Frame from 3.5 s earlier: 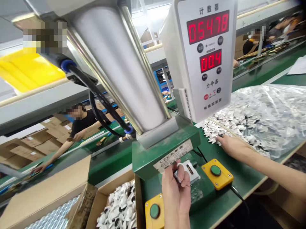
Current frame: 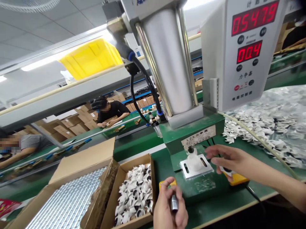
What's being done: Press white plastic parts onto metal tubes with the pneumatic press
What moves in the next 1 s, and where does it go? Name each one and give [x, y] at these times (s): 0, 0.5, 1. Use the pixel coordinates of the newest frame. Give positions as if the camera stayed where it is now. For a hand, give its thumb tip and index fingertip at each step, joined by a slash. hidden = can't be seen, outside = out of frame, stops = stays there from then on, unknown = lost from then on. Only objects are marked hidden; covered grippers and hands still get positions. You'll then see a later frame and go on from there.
white plastic part: [227, 170] [204, 179] hidden
small stack of metal tubes: [174, 201] [182, 213] [179, 217]
left hand: [169, 185]/[173, 180] [187, 211]/[177, 197] [168, 201]/[185, 200]
right hand: [212, 159]/[205, 153] [185, 171]/[184, 166] [125, 176]/[125, 170]

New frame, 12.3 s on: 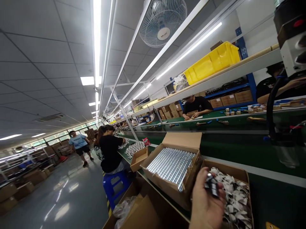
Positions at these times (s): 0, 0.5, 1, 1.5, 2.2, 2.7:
handful of short metal tubes: [211, 184] outside outside hidden hidden hidden
left hand: [206, 171]/[208, 171] outside outside outside unknown

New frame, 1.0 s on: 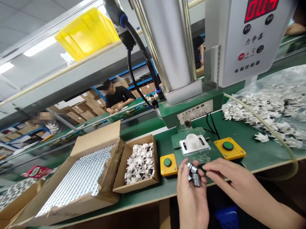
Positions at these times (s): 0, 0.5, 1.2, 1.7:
handful of short metal tubes: [194, 174] [204, 183] [212, 190] [211, 188]
left hand: [185, 164]/[186, 160] [186, 167]/[193, 159] [218, 185]/[212, 170] [216, 187]/[205, 169]
right hand: [210, 175]/[202, 172] [205, 191]/[192, 176] [212, 162]/[210, 163] [215, 189]/[212, 181]

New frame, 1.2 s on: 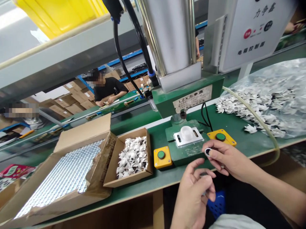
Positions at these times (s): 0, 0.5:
left hand: [211, 176]/[205, 161] [208, 177]/[198, 160]
right hand: [205, 153]/[204, 155] [208, 179]/[205, 172]

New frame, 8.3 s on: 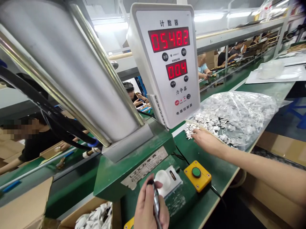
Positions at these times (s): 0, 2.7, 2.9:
handful of short metal tubes: [156, 202] outside outside
left hand: [152, 178]/[155, 177] outside/[142, 223] [136, 227]/[148, 209]
right hand: [192, 140]/[191, 141] [185, 176]/[180, 165] [163, 184]/[159, 167]

